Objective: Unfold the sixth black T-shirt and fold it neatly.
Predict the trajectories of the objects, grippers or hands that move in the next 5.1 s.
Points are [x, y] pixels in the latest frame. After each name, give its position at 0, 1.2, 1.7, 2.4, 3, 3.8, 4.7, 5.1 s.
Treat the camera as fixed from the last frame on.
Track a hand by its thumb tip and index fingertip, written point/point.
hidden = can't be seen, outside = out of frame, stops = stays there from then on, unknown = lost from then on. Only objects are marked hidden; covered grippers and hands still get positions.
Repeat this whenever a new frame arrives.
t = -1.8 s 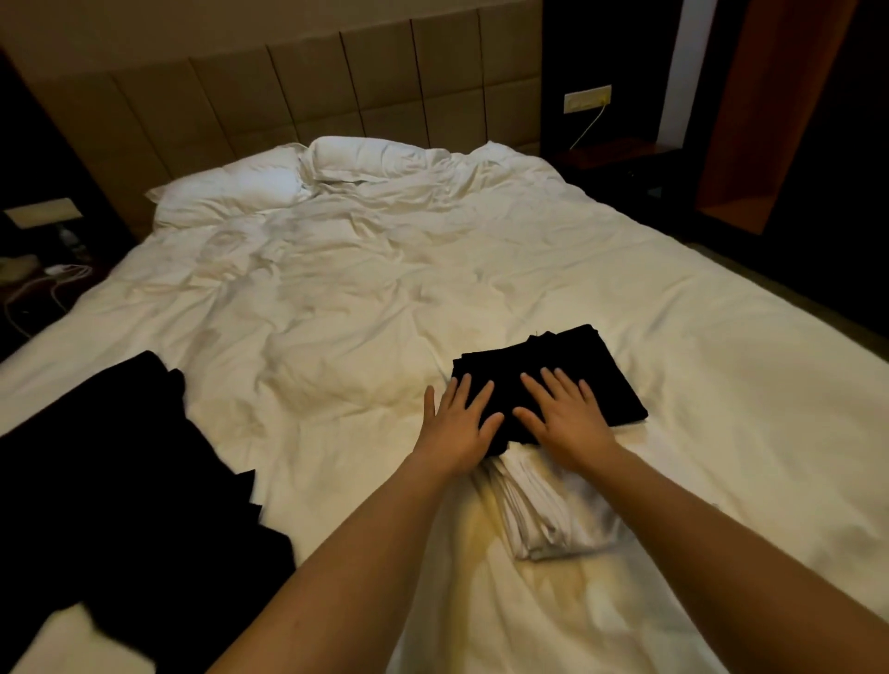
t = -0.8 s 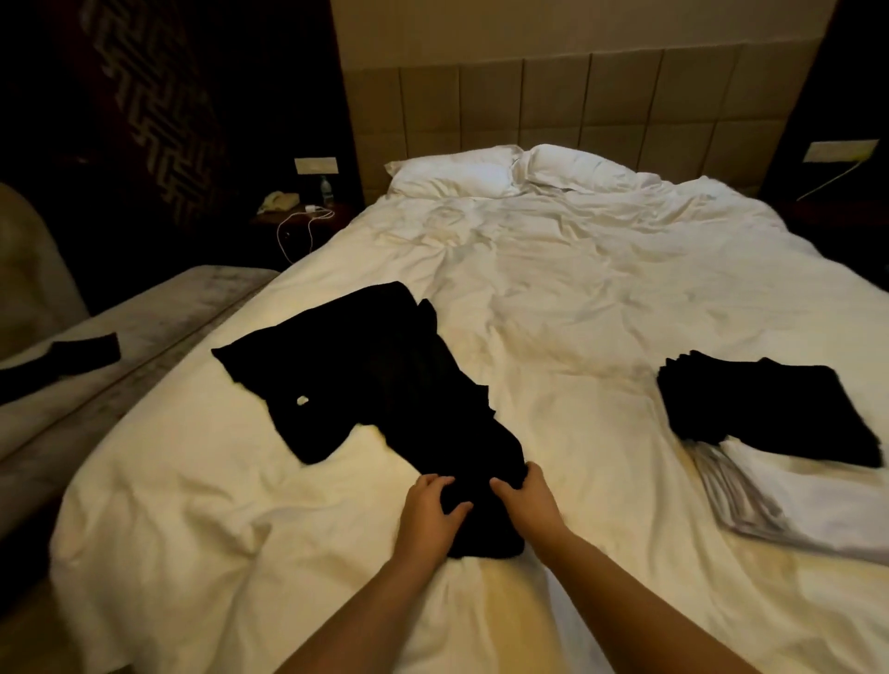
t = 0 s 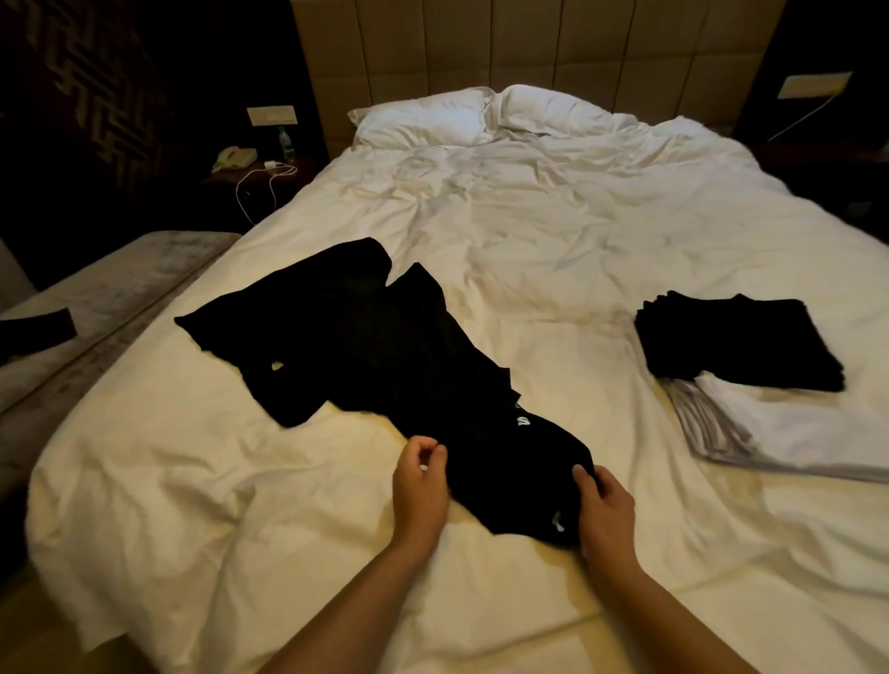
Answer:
black T-shirt with white lettering and photo print: [465, 424] [441, 431] [416, 411] [421, 390] [448, 403] [566, 419] [523, 451] [506, 434]
left hand: [440, 449]/[444, 457] [432, 472]/[423, 470] [380, 389]/[384, 374] [442, 473]/[432, 458] [419, 443]/[420, 419] [496, 292]/[498, 304] [423, 340]/[417, 359] [433, 311]/[421, 325]
right hand: [578, 470]/[569, 487] [514, 472]/[530, 483] [432, 338]/[425, 351] [414, 321]/[426, 343] [523, 334]/[535, 349] [746, 259]/[713, 298] [601, 356]/[606, 369] [584, 334]/[582, 347]

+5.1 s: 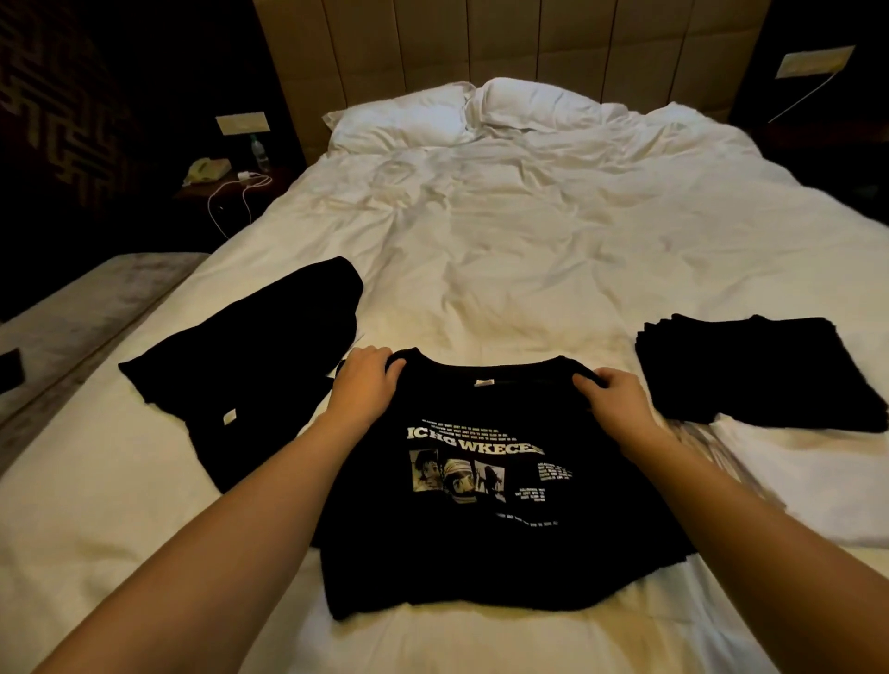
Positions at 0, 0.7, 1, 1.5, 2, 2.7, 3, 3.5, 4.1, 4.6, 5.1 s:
black T-shirt with white lettering and photo print: [489, 500] [490, 472] [488, 476] [480, 453] [479, 460] [453, 445] [460, 432] [468, 435] [463, 439] stops
left hand: [400, 354]/[387, 370] [417, 334]/[407, 345] [425, 347]/[405, 328] [435, 460]/[428, 432] [363, 560]/[332, 517] [309, 456]/[324, 465] [371, 483]/[354, 471] [323, 476]/[331, 483] [397, 535]/[387, 514] [332, 471]/[339, 489] [418, 525]/[404, 484]
right hand: [576, 376]/[575, 392] [560, 331]/[563, 344] [548, 353]/[561, 329] [504, 466]/[513, 440] [464, 592]/[481, 544] [481, 424]/[485, 423] [464, 416]/[470, 382] [461, 473]/[466, 462] [473, 465]/[472, 455] [477, 434]/[473, 437] [460, 446]/[464, 439]

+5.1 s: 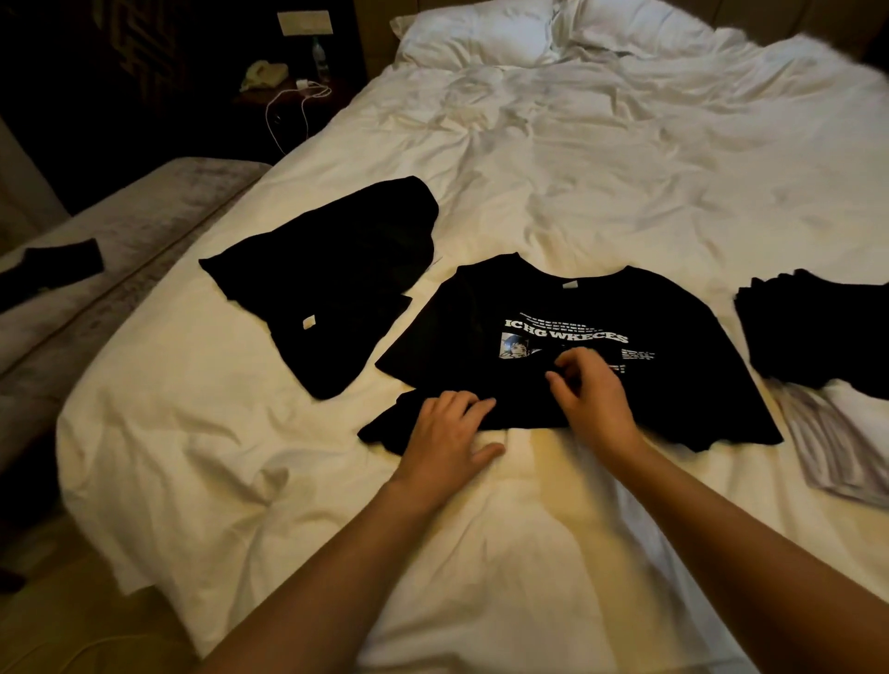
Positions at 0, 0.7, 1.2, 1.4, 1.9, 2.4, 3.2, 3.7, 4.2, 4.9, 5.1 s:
black T-shirt with white lettering and photo print: [549, 370] [555, 371] [553, 388] [558, 403] [557, 424] [570, 417] [562, 402] [585, 433] [585, 453] [603, 486] [611, 496]
left hand: [501, 443]/[487, 405] [491, 428]/[486, 423] [493, 471]/[494, 461] [543, 536]/[534, 502] [557, 577]/[534, 530] [588, 510]/[581, 509] [511, 420]/[512, 431] [583, 498]/[578, 512] [648, 615]/[634, 580] outside outside
right hand: [551, 375]/[555, 369] [548, 416]/[541, 410] [544, 472]/[538, 477] [563, 490]/[560, 494] [663, 498]/[651, 491] [667, 485]/[662, 478] [627, 444]/[619, 441] [701, 476]/[707, 504] [731, 566]/[711, 577] [775, 643]/[803, 608] [700, 643]/[724, 612]

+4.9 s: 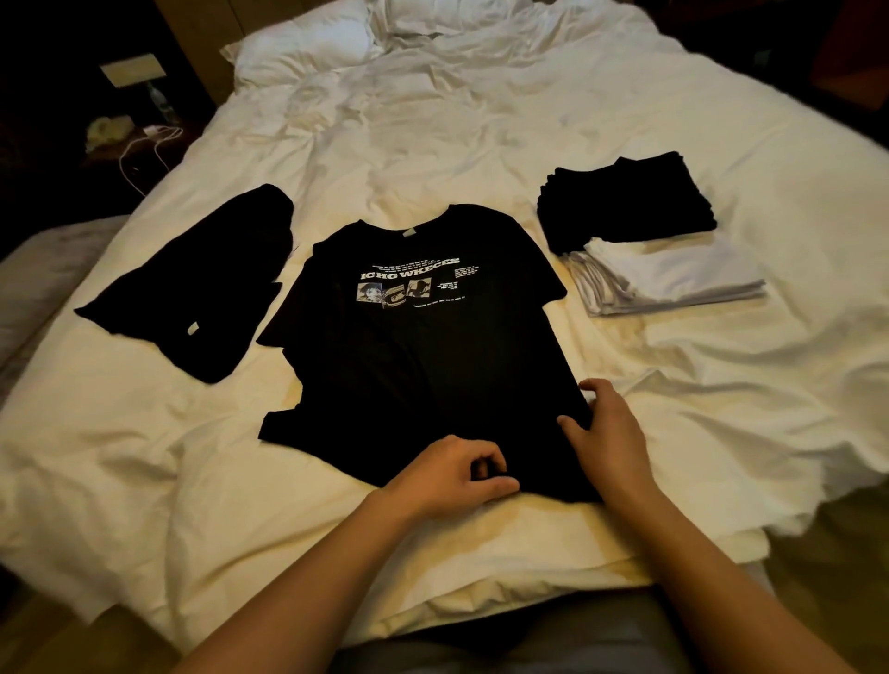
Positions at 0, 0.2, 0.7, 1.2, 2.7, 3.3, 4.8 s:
black T-shirt with white lettering and photo print: [424, 354] [425, 356] [423, 357] [426, 373] [408, 399] [409, 395] [412, 376]
left hand: [519, 480]/[507, 475] [500, 488]/[481, 466] [503, 491]/[510, 474] [407, 506]/[421, 480] [258, 496]/[252, 514] [245, 533]/[252, 503] [297, 391]/[299, 391]
right hand: [562, 417]/[576, 388] [508, 432]/[519, 407] [554, 489]/[542, 477] [436, 530]/[435, 482] [292, 536]/[290, 516] [291, 566]/[285, 537] [333, 408]/[334, 398]

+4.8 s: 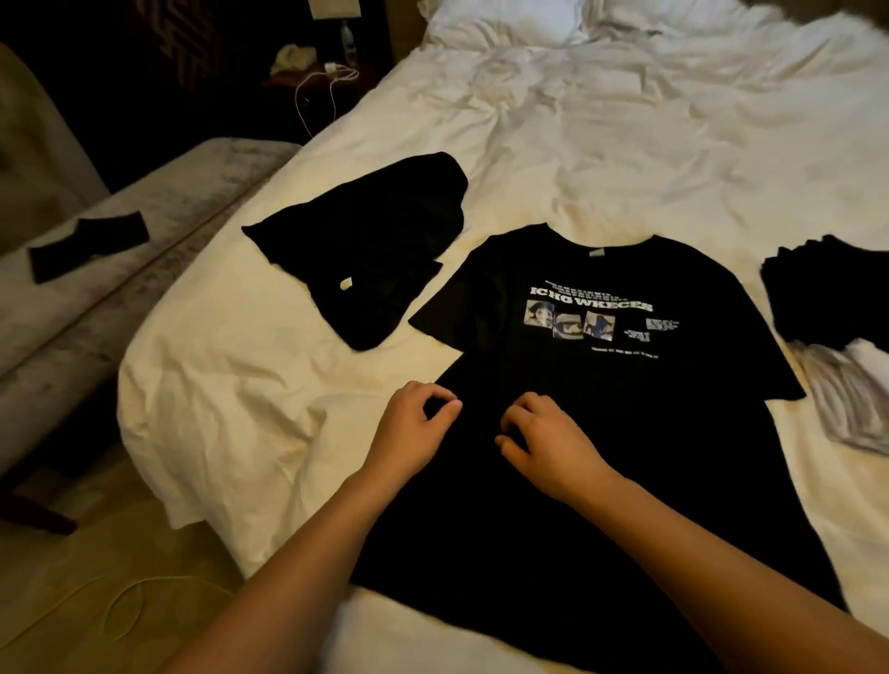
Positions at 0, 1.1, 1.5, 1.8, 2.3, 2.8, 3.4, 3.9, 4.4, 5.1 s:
black T-shirt with white lettering and photo print: [597, 438] [568, 390] [567, 381] [563, 378] [561, 370] [569, 370] [571, 384] [586, 389] [586, 389] [596, 395]
left hand: [457, 402]/[457, 401] [376, 264]/[366, 275] [366, 249]/[358, 255] [363, 254]/[370, 271] [379, 216]/[376, 238] [505, 197]/[515, 227] [483, 262]/[476, 271] [515, 283]/[505, 261] [610, 328]/[602, 307] [763, 351]/[747, 345]
right hand: [495, 438]/[492, 424] [455, 303]/[466, 288] [470, 269]/[486, 250] [468, 262]/[482, 245] [451, 274]/[460, 259] [578, 241]/[546, 265] [569, 274]/[596, 258] [527, 311]/[543, 283] [651, 332]/[672, 321] [779, 348]/[781, 365]

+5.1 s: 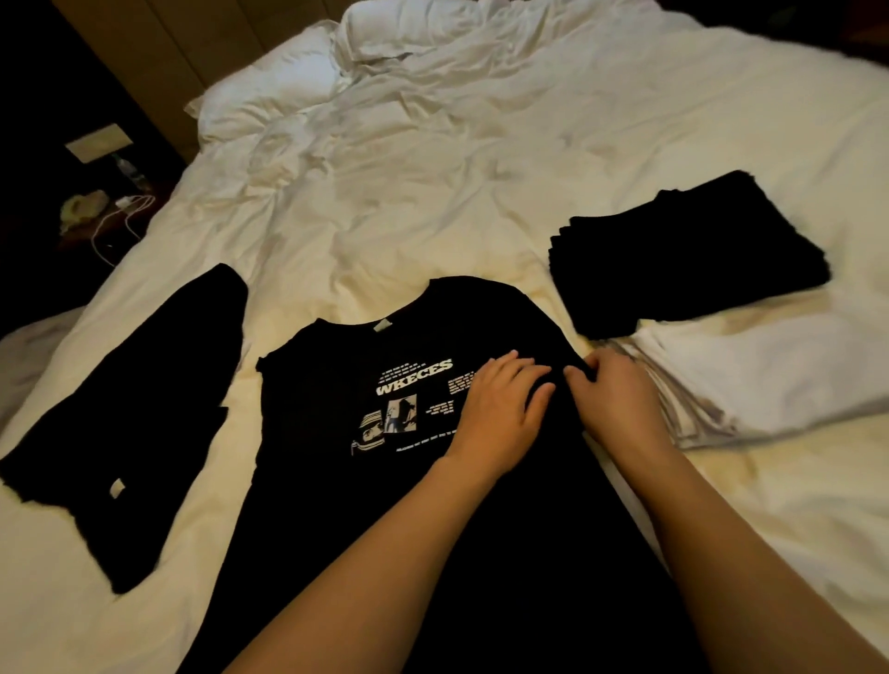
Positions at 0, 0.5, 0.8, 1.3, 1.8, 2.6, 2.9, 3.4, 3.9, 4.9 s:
black T-shirt with white lettering and photo print: [431, 493] [436, 488] [440, 484] [465, 485] [464, 482] [449, 476] [437, 478] [428, 477] [432, 476] [435, 465]
left hand: [551, 383]/[547, 369] [609, 355]/[595, 339] [587, 313]/[593, 314] [598, 220]/[615, 224] [643, 257]/[608, 286] [463, 279]/[466, 278] [434, 311]/[449, 329] [429, 347]/[425, 350] [446, 330]/[449, 323] [498, 264]/[496, 272]
right hand: [572, 364]/[583, 380] [625, 293]/[583, 311] [629, 297]/[605, 300] [644, 311]/[639, 318] [592, 322]/[587, 292] [496, 361]/[499, 339] [500, 359]/[499, 350] [544, 383]/[551, 394] [537, 358]/[546, 356] [549, 354]/[545, 342]

